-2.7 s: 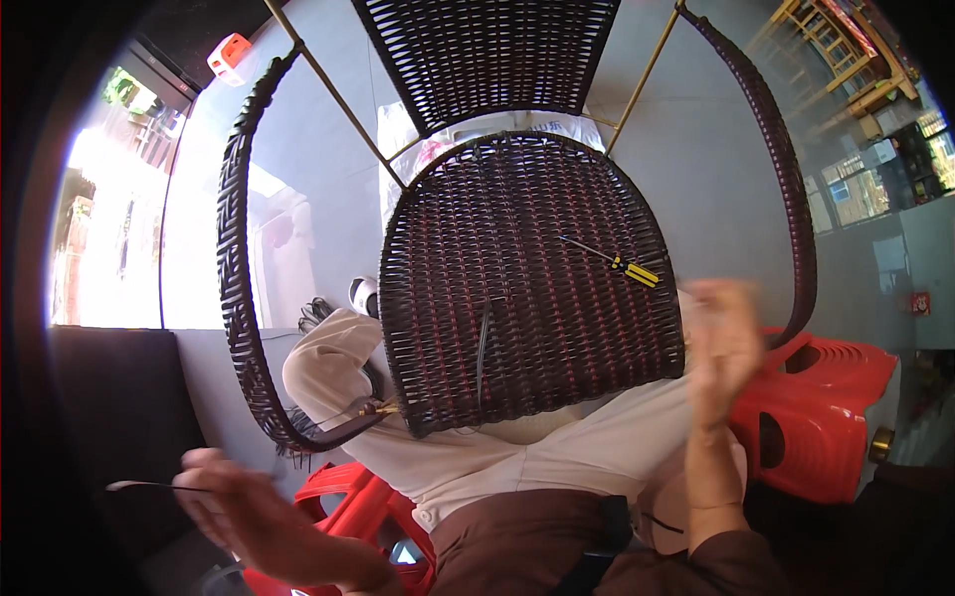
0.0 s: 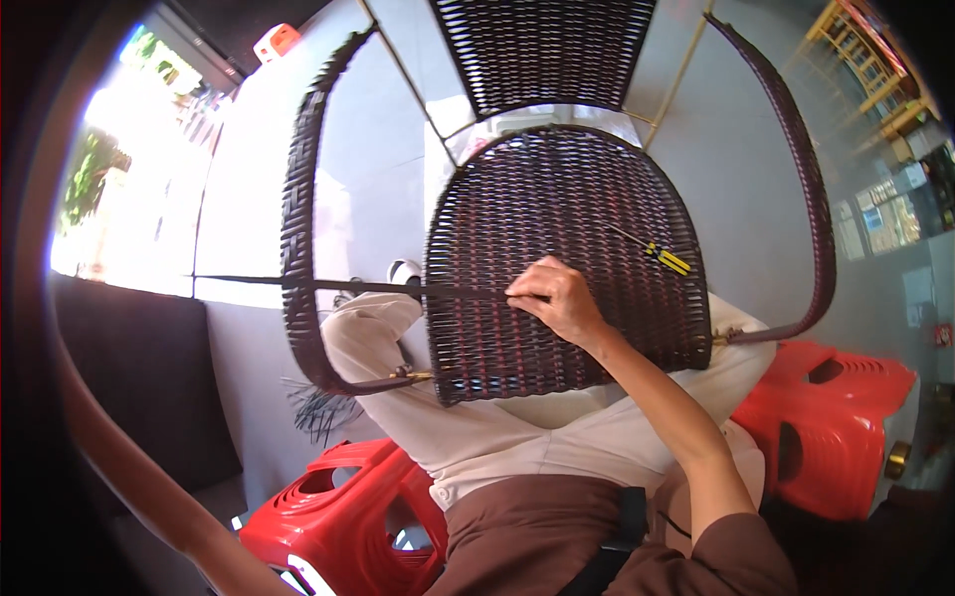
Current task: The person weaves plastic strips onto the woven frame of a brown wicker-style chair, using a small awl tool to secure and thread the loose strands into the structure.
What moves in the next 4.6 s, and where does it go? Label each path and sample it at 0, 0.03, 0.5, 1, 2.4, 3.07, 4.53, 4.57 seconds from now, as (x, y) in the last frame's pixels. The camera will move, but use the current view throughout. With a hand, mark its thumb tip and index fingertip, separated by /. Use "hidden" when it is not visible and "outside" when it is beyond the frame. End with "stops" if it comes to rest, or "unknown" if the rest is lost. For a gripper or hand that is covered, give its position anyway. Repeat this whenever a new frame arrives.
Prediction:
long dark plastic weaving strip: (358, 286) (348, 284) (348, 241) (205, 208) (442, 151) (328, 167) (525, 353) (519, 360)
right hand: (511, 303)/(513, 296) (509, 307)/(511, 299) (521, 292)/(508, 268) (494, 297)/(494, 290) (514, 248)/(507, 244) (518, 428)/(514, 422) (565, 409)/(551, 402) (579, 391)/(564, 381)

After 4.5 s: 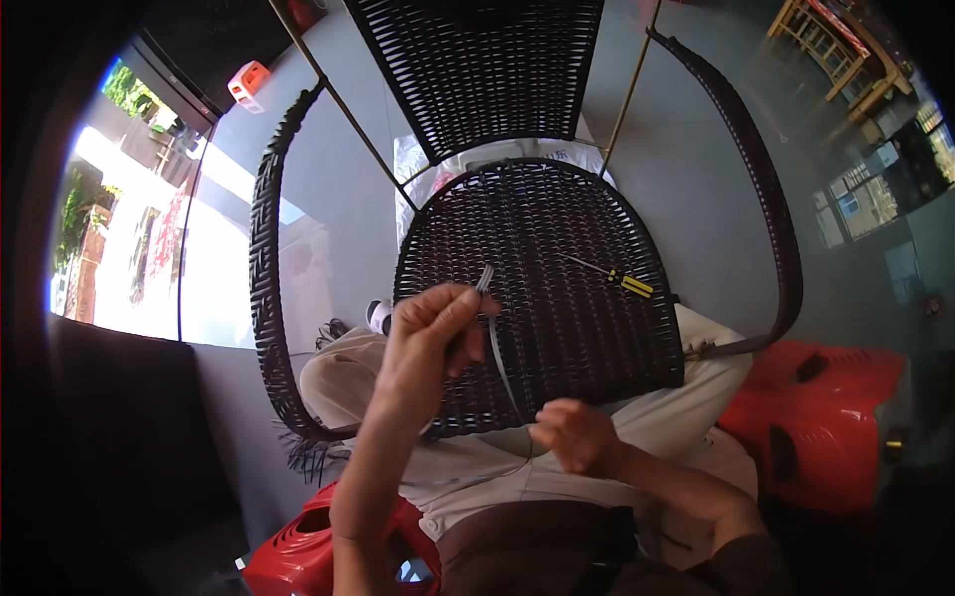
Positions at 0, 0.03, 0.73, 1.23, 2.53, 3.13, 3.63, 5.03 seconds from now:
long dark plastic weaving strip: (507, 384) (500, 392) (509, 335) (489, 365) (515, 320) (515, 319) (514, 317) (511, 310)
yellow and black handled screwdriver: (616, 277) (616, 277) (616, 277) (616, 277) (528, 307) (522, 315) stops
left hand: (474, 263)/(497, 287) (479, 294)/(501, 311) (514, 343)/(524, 346) (485, 314)/(493, 317) (512, 319)/(522, 333) (510, 319)/(521, 331) (511, 319)/(522, 331) (509, 309)/(521, 325)
right hand: (553, 435)/(538, 429) (565, 417)/(549, 408) (518, 326)/(517, 328) (527, 345)/(512, 328) (560, 336)/(551, 307) (553, 356)/(542, 327) stops

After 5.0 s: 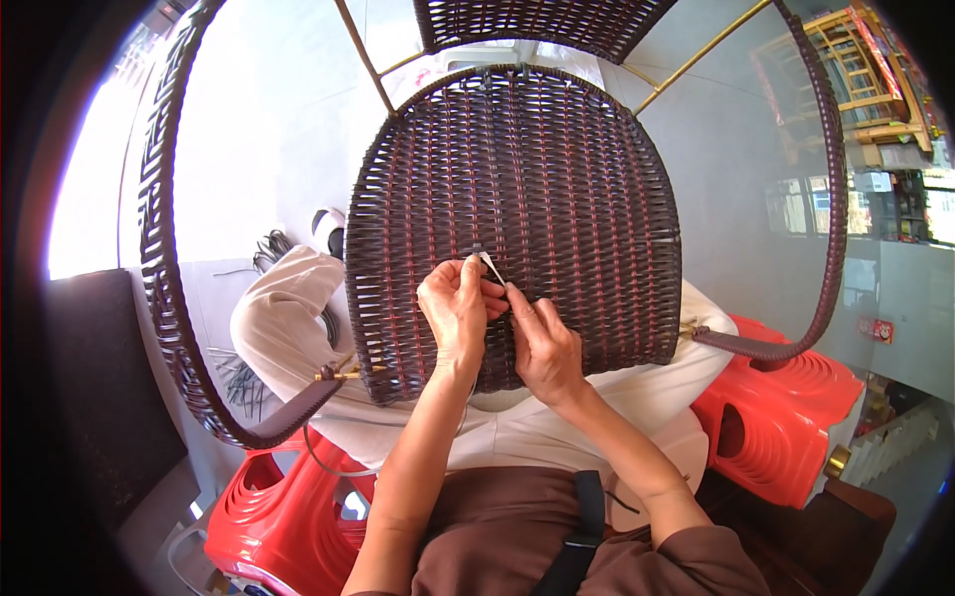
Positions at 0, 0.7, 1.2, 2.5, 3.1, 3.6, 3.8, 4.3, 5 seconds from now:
long dark plastic weaving strip: (476, 253) (479, 254) (477, 253) (485, 361) (482, 338) (486, 339) (487, 341) (477, 266) (475, 262)
yellow and black handled screwdriver: (501, 279) (502, 266) (502, 270) (501, 270) (508, 259) (502, 250) (505, 256) stops
left hand: (474, 253)/(486, 272) (475, 253)/(487, 270) (475, 250)/(487, 265) (476, 258)/(488, 267) (476, 253)/(487, 274) (478, 263)/(490, 281) (481, 263)/(493, 281) (484, 271)/(471, 246) (475, 274)/(470, 242)
right hand: (520, 322)/(513, 286) (519, 302)/(511, 269) (520, 313)/(514, 275) (517, 310)/(513, 274) (528, 289)/(521, 260) (522, 275)/(514, 253) (520, 293)/(515, 259) stops

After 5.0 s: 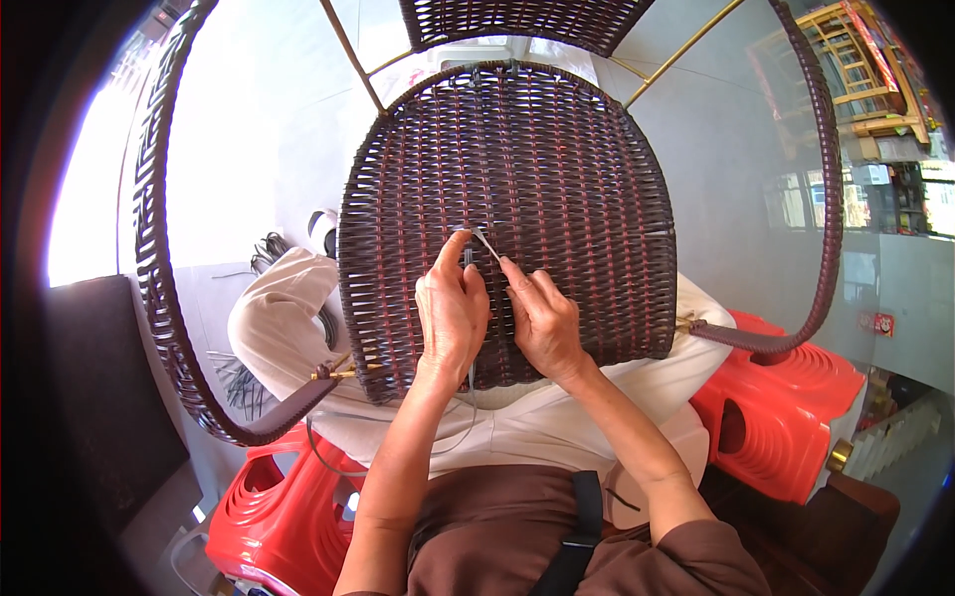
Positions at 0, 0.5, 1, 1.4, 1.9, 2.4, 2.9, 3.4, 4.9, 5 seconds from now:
long dark plastic weaving strip: (469, 259) (471, 259) (480, 363) (476, 332) (477, 333) (478, 337) (477, 340) (476, 342) (483, 361) (484, 362)
left hand: (469, 271)/(463, 239) (473, 272)/(462, 241) (475, 256)/(459, 250) (456, 259)/(462, 269) (468, 261)/(480, 275) (470, 263)/(482, 278) (471, 265)/(479, 279) (462, 256)/(455, 238) (477, 274)/(461, 276) (480, 275)/(461, 278)
right hand: (515, 292)/(508, 259) (516, 291)/(509, 259) (515, 291)/(509, 259) (515, 292)/(508, 259) (513, 292)/(507, 260) (522, 270)/(514, 247) (516, 274)/(508, 247) stops

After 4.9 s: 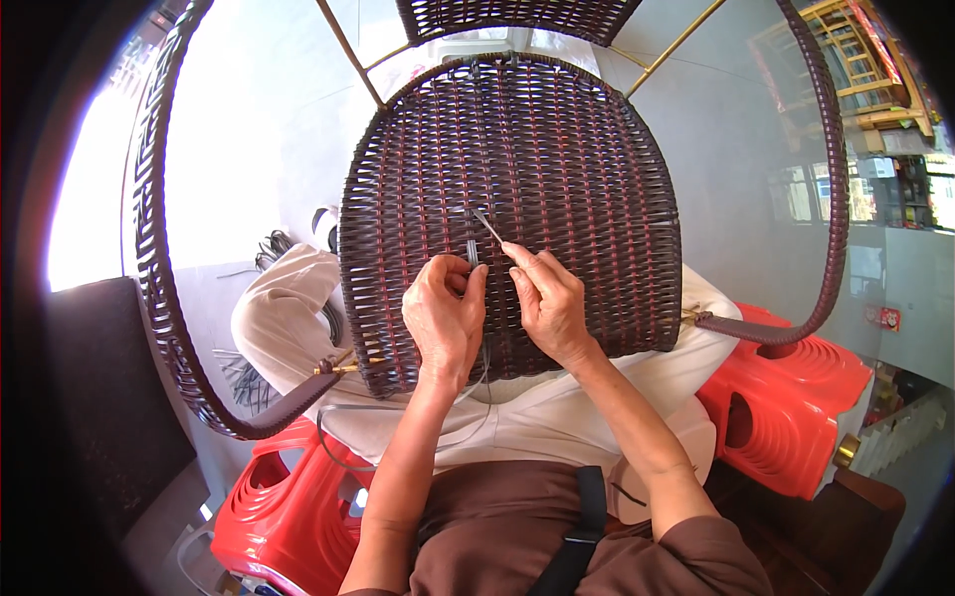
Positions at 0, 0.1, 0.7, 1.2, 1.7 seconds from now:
left hand: (478, 267)/(462, 269) (481, 268)/(462, 271) (478, 273)/(465, 273) (472, 252)/(478, 267) (471, 247)/(479, 261)

